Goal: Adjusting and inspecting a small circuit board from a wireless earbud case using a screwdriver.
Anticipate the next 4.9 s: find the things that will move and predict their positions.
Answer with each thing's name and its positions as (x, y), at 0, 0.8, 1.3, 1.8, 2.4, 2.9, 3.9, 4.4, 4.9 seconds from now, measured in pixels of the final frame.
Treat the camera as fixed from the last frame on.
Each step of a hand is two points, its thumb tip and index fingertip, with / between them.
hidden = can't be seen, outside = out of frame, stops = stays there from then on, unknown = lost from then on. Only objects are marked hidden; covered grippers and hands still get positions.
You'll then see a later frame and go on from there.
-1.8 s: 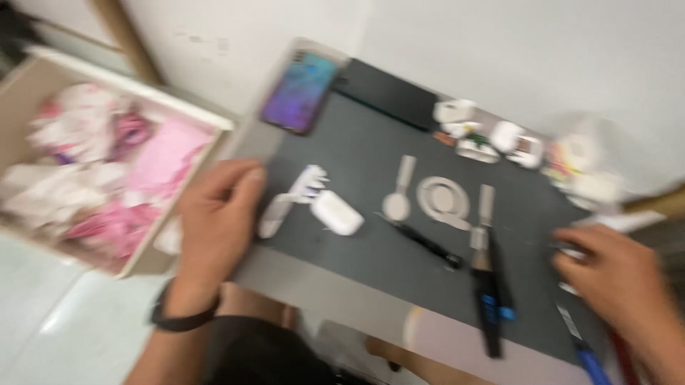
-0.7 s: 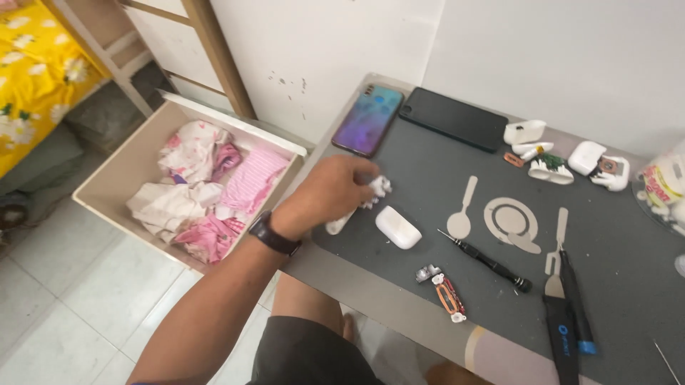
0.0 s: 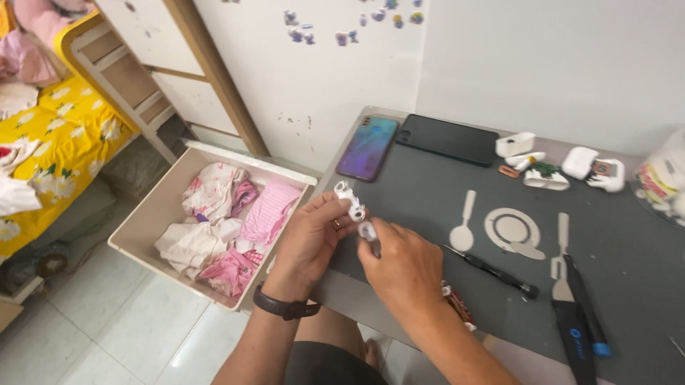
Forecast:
white plastic inner frame of earbud case: (350, 201) (544, 326) (511, 334) (497, 326) hidden hidden (494, 326) stops
small dark circuit board: hidden hidden hidden hidden (415, 290) (389, 285) (386, 286) (398, 296) (399, 305)
red circuit board with copper coil: (458, 306) (461, 308) (462, 310) (452, 300) (444, 298) (419, 302) (436, 283) stops
left hand: (351, 200)/(341, 213) (523, 332)/(533, 317) (442, 301)/(471, 284) (432, 299)/(451, 277) (408, 293)/(420, 273) (378, 291)/(387, 271) (364, 287)/(366, 270) (387, 298)/(400, 282) (397, 318)/(402, 290)
right hand: (369, 239)/(377, 241) (527, 338)/(533, 315) (519, 352)/(527, 339) (524, 340)/(517, 328) (448, 314)/(450, 289) (433, 302)/(413, 285) (512, 335)/(504, 310) (506, 334)/(505, 312) (506, 339)/(502, 315)

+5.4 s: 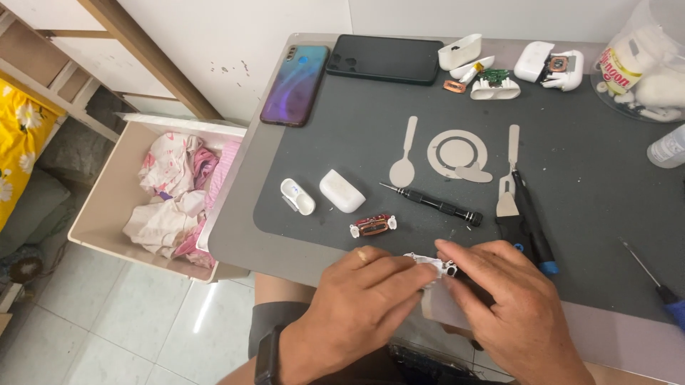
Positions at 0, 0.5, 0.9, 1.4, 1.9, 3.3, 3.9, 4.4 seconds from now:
white plastic inner frame of earbud case: (433, 266) (452, 267) (446, 265) (436, 259) stops
small dark circuit board: hidden hidden hidden (425, 280) (431, 291) (438, 259) stops
left hand: (417, 285)/(431, 270) (419, 254)/(451, 255) (418, 257)/(447, 258) (420, 295)/(427, 270) (428, 300)/(436, 275) (413, 255)/(422, 255) (422, 257)/(424, 259) (413, 251)/(421, 257)
right hand: (455, 277)/(440, 245) (463, 277)/(443, 239) (458, 278)/(441, 233) (445, 294)/(462, 260) (444, 293)/(442, 285) (456, 273)/(448, 230) (458, 268)/(451, 230) (461, 265)/(450, 226)

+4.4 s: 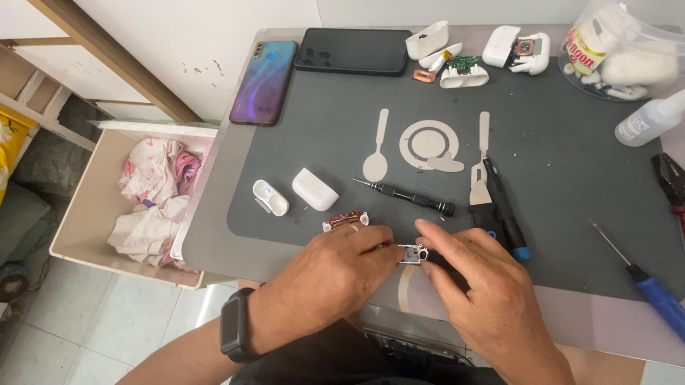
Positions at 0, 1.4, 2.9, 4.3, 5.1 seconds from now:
white plastic inner frame of earbud case: (409, 255) (394, 248) (389, 259) (385, 265) (385, 265)
small dark circuit board: (409, 255) hidden (385, 261) stops
left hand: (383, 251)/(392, 256) (372, 260)/(384, 234) (377, 267)/(385, 246) (330, 239)/(324, 212) (310, 249)/(323, 254)
right hand: (433, 261)/(419, 223) (396, 247)/(403, 252) (409, 284)/(401, 277) unknown

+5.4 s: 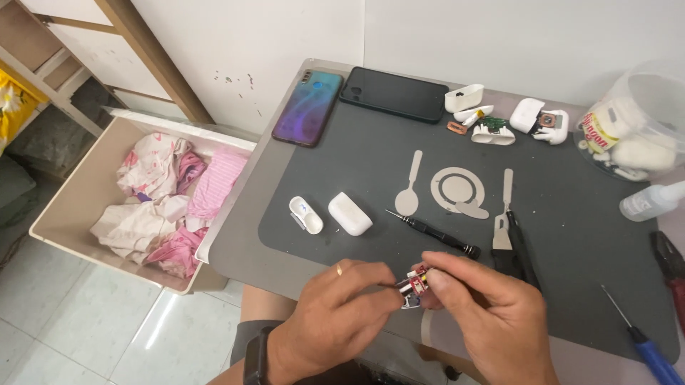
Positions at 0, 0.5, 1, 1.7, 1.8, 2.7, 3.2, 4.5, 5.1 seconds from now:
white plastic inner frame of earbud case: (412, 302) (412, 302) (412, 302) (415, 287) (410, 284) (393, 282) (386, 295) stops
small dark circuit board: (413, 301) (413, 301) (413, 301) (415, 286) (411, 284) (394, 279) (388, 293) (385, 295) hidden
red circuit board with copper coil: (416, 281) (426, 275) (427, 288) (403, 263) (400, 259) (371, 242) (384, 270) (390, 287) (390, 287)
left hand: (383, 287)/(397, 296) (405, 288)/(412, 279) (404, 300)/(409, 303) (385, 275)/(386, 275) (381, 272)/(382, 276) (351, 252)/(359, 244) (366, 283)/(372, 276) (373, 295)/(379, 294) (377, 303)/(383, 293)
right hand: (437, 275)/(427, 256) (446, 284)/(439, 269) (453, 315)/(447, 266) (415, 303)/(430, 278) (408, 312)/(422, 285) (409, 298)/(396, 235) (401, 302)/(402, 257) stops

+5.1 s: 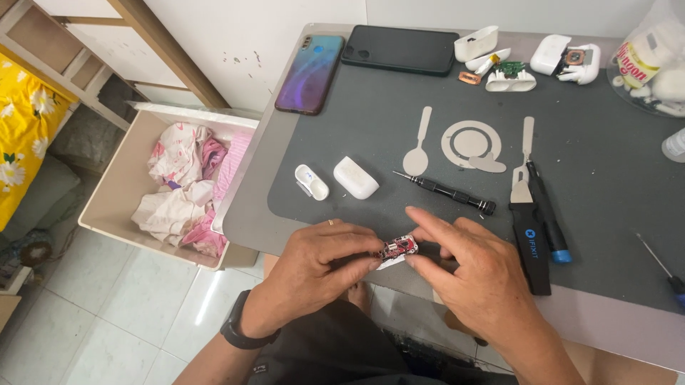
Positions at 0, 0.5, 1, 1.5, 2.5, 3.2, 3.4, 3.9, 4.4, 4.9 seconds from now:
white plastic inner frame of earbud case: (396, 255) (396, 255) (396, 256) (397, 257) (384, 262) (383, 268) (376, 266) (378, 267) (384, 252) (394, 253)
red circuit board with copper coil: (398, 247) (398, 246) (398, 247) (404, 250) (384, 254) (385, 263) (379, 261) (381, 259) (385, 249) (395, 251)
left hand: (381, 260)/(386, 250) (380, 259)/(383, 255) (378, 263)/(387, 258) (385, 270)/(402, 248) (376, 270)/(371, 255) (366, 289)/(354, 249) (360, 292)/(354, 250) (376, 293)/(376, 267) (358, 245)/(380, 229) (367, 256)/(395, 245)
right hand: (414, 261)/(410, 212) (414, 258)/(409, 212) (418, 255)/(406, 218) (424, 256)/(406, 219) (405, 253)/(395, 241) (382, 279)/(387, 248) (378, 280)/(381, 245) (386, 279)/(385, 237) (428, 287)/(413, 242) (446, 275)/(426, 257)

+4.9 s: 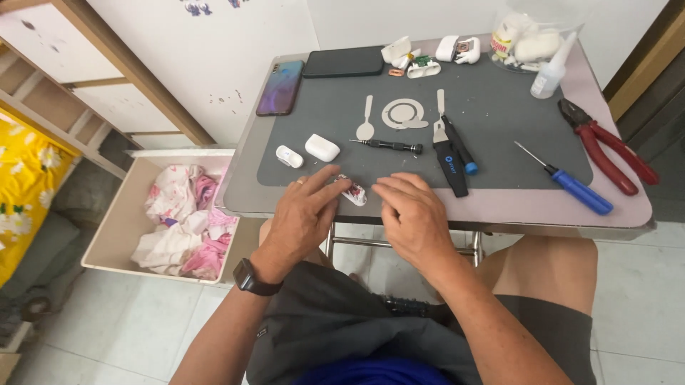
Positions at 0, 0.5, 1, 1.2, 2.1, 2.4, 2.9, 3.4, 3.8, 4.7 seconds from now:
white plastic inner frame of earbud case: (352, 191) (358, 197) (355, 200) (353, 201) (352, 195) (350, 189) (348, 187) (355, 180) (379, 161) (379, 163)
red circuit board with copper coil: (352, 188) (358, 193) (356, 196) (353, 195) (352, 190) (349, 185) (347, 181) (353, 174) (378, 154) (377, 156)
left hand: (333, 197)/(350, 183) (339, 204)/(356, 184) (341, 211)/(352, 189) (341, 213)/(349, 190) (346, 207)/(345, 184) (343, 200)/(341, 177) (344, 197)/(340, 173) (351, 188)/(341, 166) (367, 158)/(358, 143) (363, 147)/(371, 143)
right hand: (389, 195)/(373, 185) (373, 212)/(365, 183) (376, 202)/(362, 185) (373, 201)/(360, 185) (368, 208)/(356, 180) (365, 198)/(353, 175) (360, 187)/(356, 173) (367, 189)/(367, 165) (389, 175)/(388, 154) (388, 177)/(390, 151)

